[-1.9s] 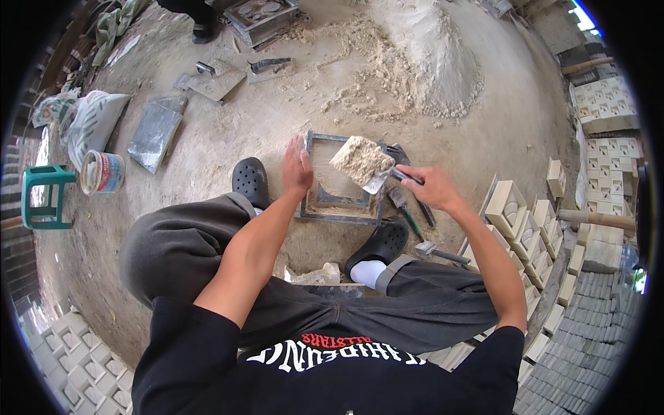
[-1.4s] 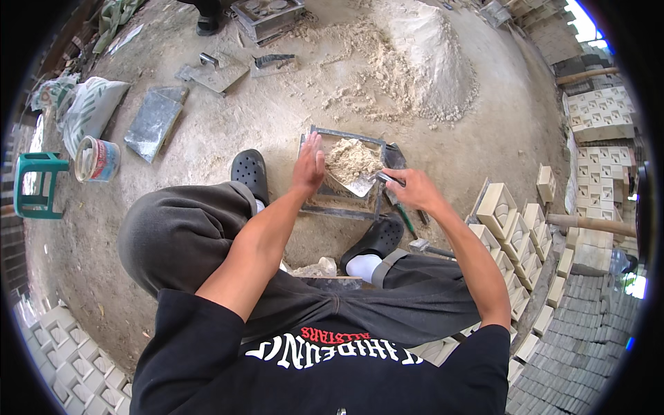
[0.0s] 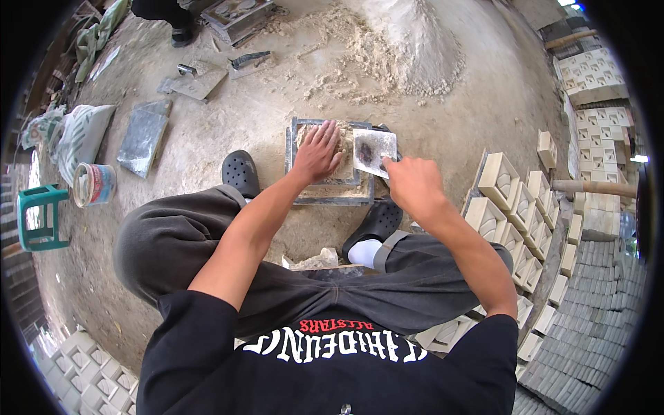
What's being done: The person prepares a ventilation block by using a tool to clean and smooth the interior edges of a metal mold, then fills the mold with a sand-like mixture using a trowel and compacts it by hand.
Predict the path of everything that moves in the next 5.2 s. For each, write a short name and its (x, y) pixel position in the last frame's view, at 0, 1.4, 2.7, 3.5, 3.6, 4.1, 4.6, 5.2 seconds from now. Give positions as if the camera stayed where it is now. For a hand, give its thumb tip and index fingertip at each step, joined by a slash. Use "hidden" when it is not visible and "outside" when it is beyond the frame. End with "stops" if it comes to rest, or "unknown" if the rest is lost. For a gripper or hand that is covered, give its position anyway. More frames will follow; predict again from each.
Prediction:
square-bladed metal trowel: (378, 156) (392, 122) (349, 48) (356, 175) (352, 174) (373, 175) (384, 170) (395, 151)
right hand: (398, 175)/(392, 168) (412, 143)/(412, 131) (368, 64)/(370, 57) (379, 179)/(368, 170) (376, 179)/(364, 170) (397, 177)/(384, 171) (410, 175)/(401, 172) (421, 176)/(417, 172)

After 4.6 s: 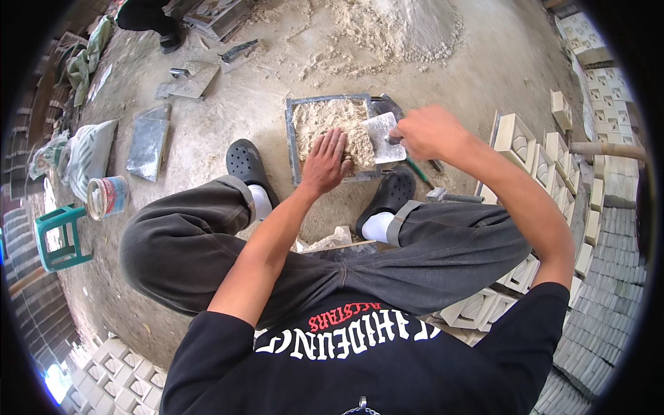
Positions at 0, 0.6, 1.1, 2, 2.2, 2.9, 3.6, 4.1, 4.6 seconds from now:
square-bladed metal trowel: (385, 139) (392, 117) (405, 101) (411, 98) (410, 100) (417, 101) (361, 56) (338, 32) (344, 35)
left hand: (349, 161)/(342, 134) (369, 169)/(359, 136) (357, 140)/(347, 112) (327, 171)/(328, 160) (325, 168)/(325, 160) (369, 154)/(357, 123) (328, 134)/(316, 103) (321, 137)/(313, 110) (320, 132)/(312, 105)
right hand: (413, 141)/(404, 139) (423, 141)/(420, 138) (437, 124)/(426, 108) (441, 120)/(432, 103) (440, 121)/(431, 105) (451, 122)/(441, 108) (371, 66)/(373, 63) (346, 35)/(350, 34) (362, 43)/(364, 37)

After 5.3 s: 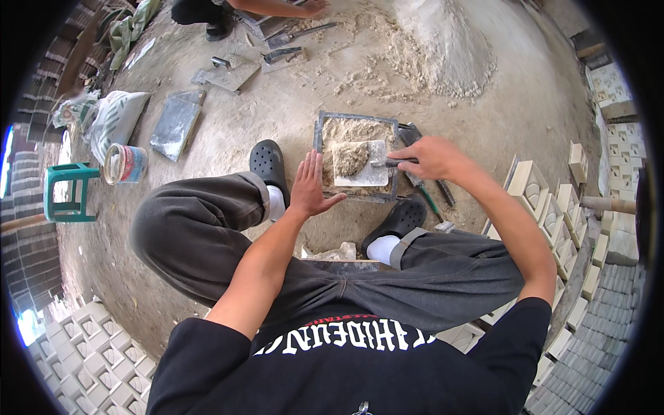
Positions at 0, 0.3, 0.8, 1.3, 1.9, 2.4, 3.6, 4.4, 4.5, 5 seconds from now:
square-bladed metal trowel: (367, 164) (364, 171) (366, 165) (368, 152) (414, 146) (419, 154) (448, 151) (454, 151) stops
left hand: (343, 195)/(315, 154) (349, 201)/(318, 153) (348, 183)/(330, 149) (337, 174)/(321, 147) (350, 156)/(335, 128) (347, 147)/(337, 117) (387, 150)/(376, 120) (388, 149)/(383, 120) (388, 150)/(383, 122) (389, 200)/(389, 165)
right hand: (403, 165)/(393, 156) (392, 172)/(381, 166) (392, 165)/(383, 160) (398, 173)/(394, 167) (444, 174)/(437, 158) (447, 177)/(441, 163) (474, 175)/(469, 162) stops

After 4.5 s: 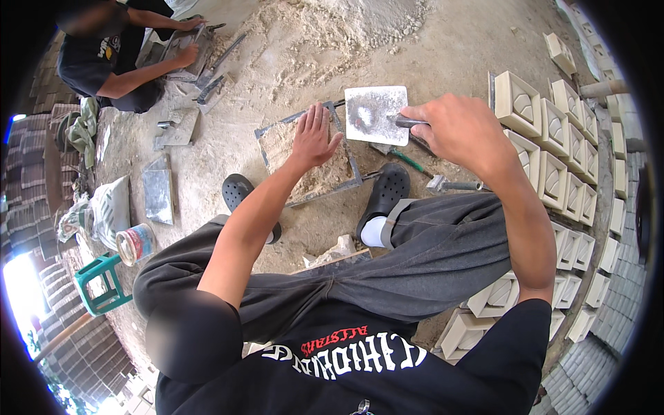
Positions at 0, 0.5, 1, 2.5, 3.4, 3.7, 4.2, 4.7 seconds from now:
square-bladed metal trowel: (382, 116) (381, 120) (377, 120) (375, 125) (304, 64) (295, 49) (306, 60) (332, 137)
left hand: (339, 133)/(324, 107) (361, 182)/(346, 148) (348, 189)/(350, 169) (335, 173)/(320, 145) (323, 199)/(309, 168) (324, 199)/(312, 168) (324, 200)/(314, 167) (308, 204)/(279, 167)
right hand: (418, 130)/(409, 115) (419, 131)/(410, 118) (419, 132)/(410, 116) (418, 133)/(409, 116) (311, 71)/(315, 66) (302, 55)/(308, 52) (339, 65)/(338, 56) (372, 131)/(360, 122)

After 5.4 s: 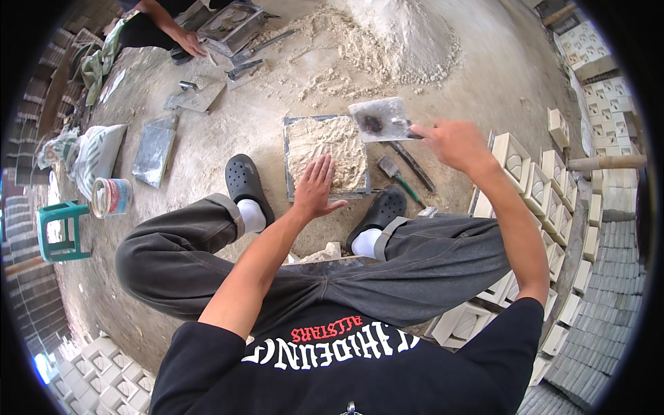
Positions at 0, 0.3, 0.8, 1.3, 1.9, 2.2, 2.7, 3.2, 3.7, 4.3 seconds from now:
square-bladed metal trowel: (385, 121) (409, 130) (415, 131) (433, 140) (429, 142) (429, 143) (426, 146) (404, 122) (348, 101) (333, 79)
left hand: (349, 201)/(332, 160) (363, 196)/(345, 157) (358, 192)/(351, 162) (352, 177)/(350, 170) (357, 176)/(352, 170) (355, 177)/(352, 170) (360, 180)/(358, 174) (357, 203)/(360, 171) (348, 209)/(359, 178) (348, 203)/(360, 179)
right hand: (430, 141)/(417, 133) (447, 146)/(437, 137) (446, 144)/(439, 134) (455, 152)/(452, 143) (450, 153)/(447, 144) (449, 153)/(446, 143) (448, 155)/(444, 147) (419, 125)/(418, 120) (366, 105)/(365, 104) (341, 83)/(344, 83)

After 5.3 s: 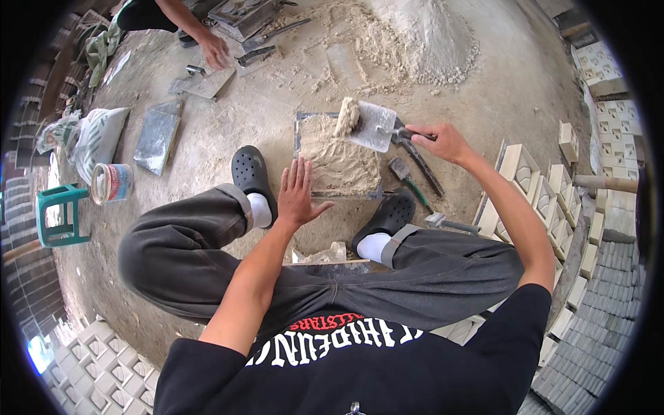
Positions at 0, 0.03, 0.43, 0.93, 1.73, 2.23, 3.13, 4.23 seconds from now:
square-bladed metal trowel: (378, 128) (378, 133) (352, 163) (381, 141) (433, 146) (438, 151) stops
metal tamping hammer: (452, 224) (452, 224) (452, 224) (452, 224) (452, 224) (452, 224) (469, 215) (326, 178)
left hand: (332, 203)/(305, 161) (331, 203)/(303, 162) (335, 200)/(299, 160) (342, 200)/(324, 153) (327, 207)/(314, 162) (330, 200)/(315, 154) (342, 204)/(339, 159) (329, 203)/(308, 150)
right hand: (414, 138)/(408, 127) (413, 143)/(408, 132) (390, 171)/(379, 161) (432, 162)/(417, 152) (439, 168)/(441, 161) (458, 182)/(451, 177) (495, 193)/(485, 208) (359, 145)/(363, 172)

